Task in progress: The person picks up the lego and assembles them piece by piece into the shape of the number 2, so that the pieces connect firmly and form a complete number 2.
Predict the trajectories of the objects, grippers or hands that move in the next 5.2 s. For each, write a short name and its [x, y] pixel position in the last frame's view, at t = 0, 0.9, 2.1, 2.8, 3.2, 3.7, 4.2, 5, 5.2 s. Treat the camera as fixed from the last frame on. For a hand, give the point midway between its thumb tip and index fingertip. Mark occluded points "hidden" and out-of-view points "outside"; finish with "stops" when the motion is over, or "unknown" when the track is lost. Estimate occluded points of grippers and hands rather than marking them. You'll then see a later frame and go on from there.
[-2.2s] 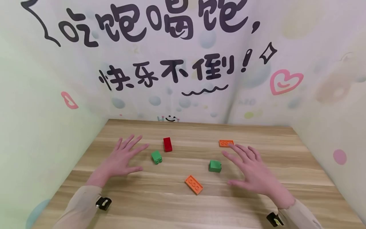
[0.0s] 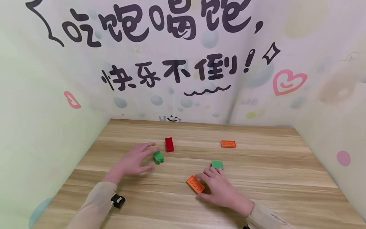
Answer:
flat orange lego plate: [196, 184] [197, 185] [199, 178] [199, 176] stops
green square lego brick: [217, 165] [217, 165] [218, 163] [218, 161] [218, 160] [218, 159] stops
right hand: [194, 186] [197, 186] [201, 177] [202, 172] [202, 171] [201, 174] stops

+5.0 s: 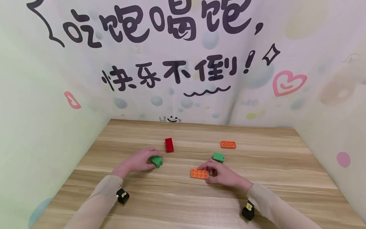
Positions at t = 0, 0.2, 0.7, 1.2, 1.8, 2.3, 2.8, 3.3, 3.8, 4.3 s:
green square lego brick: [157, 162] [157, 161] [158, 161] [160, 161] [163, 162] [168, 160] [173, 160] [179, 162] [186, 166] [191, 167]
left hand: [159, 161] [159, 162] [161, 161] [164, 162] [165, 162] [169, 160] [173, 161] [179, 162] [186, 165] [191, 166]

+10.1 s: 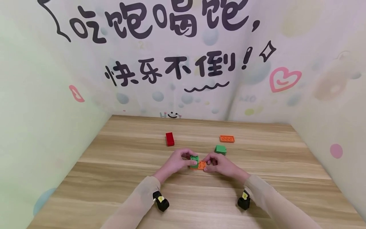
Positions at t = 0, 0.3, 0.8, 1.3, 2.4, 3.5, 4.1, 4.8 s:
left hand: [197, 159] [196, 159] [196, 160] [196, 160] [196, 160] [194, 156] [182, 139] [175, 142]

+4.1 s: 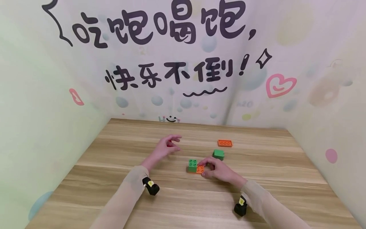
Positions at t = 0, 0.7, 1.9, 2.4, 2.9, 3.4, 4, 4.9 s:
red lego brick: [168, 143] [168, 144] [166, 150] [166, 151] [167, 150] [168, 146] [169, 144] [173, 144]
left hand: [180, 143] [173, 145] [169, 152] [170, 153] [171, 151] [172, 145] stops

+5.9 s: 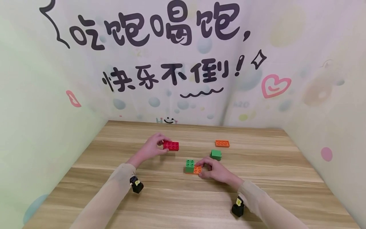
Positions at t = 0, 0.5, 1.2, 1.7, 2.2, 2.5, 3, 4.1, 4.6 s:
red lego brick: [171, 146] [174, 147] [181, 150] [187, 153] [190, 155] [192, 158] [194, 160] stops
left hand: [169, 146] [172, 147] [179, 150] [185, 152] [188, 155] [190, 158] stops

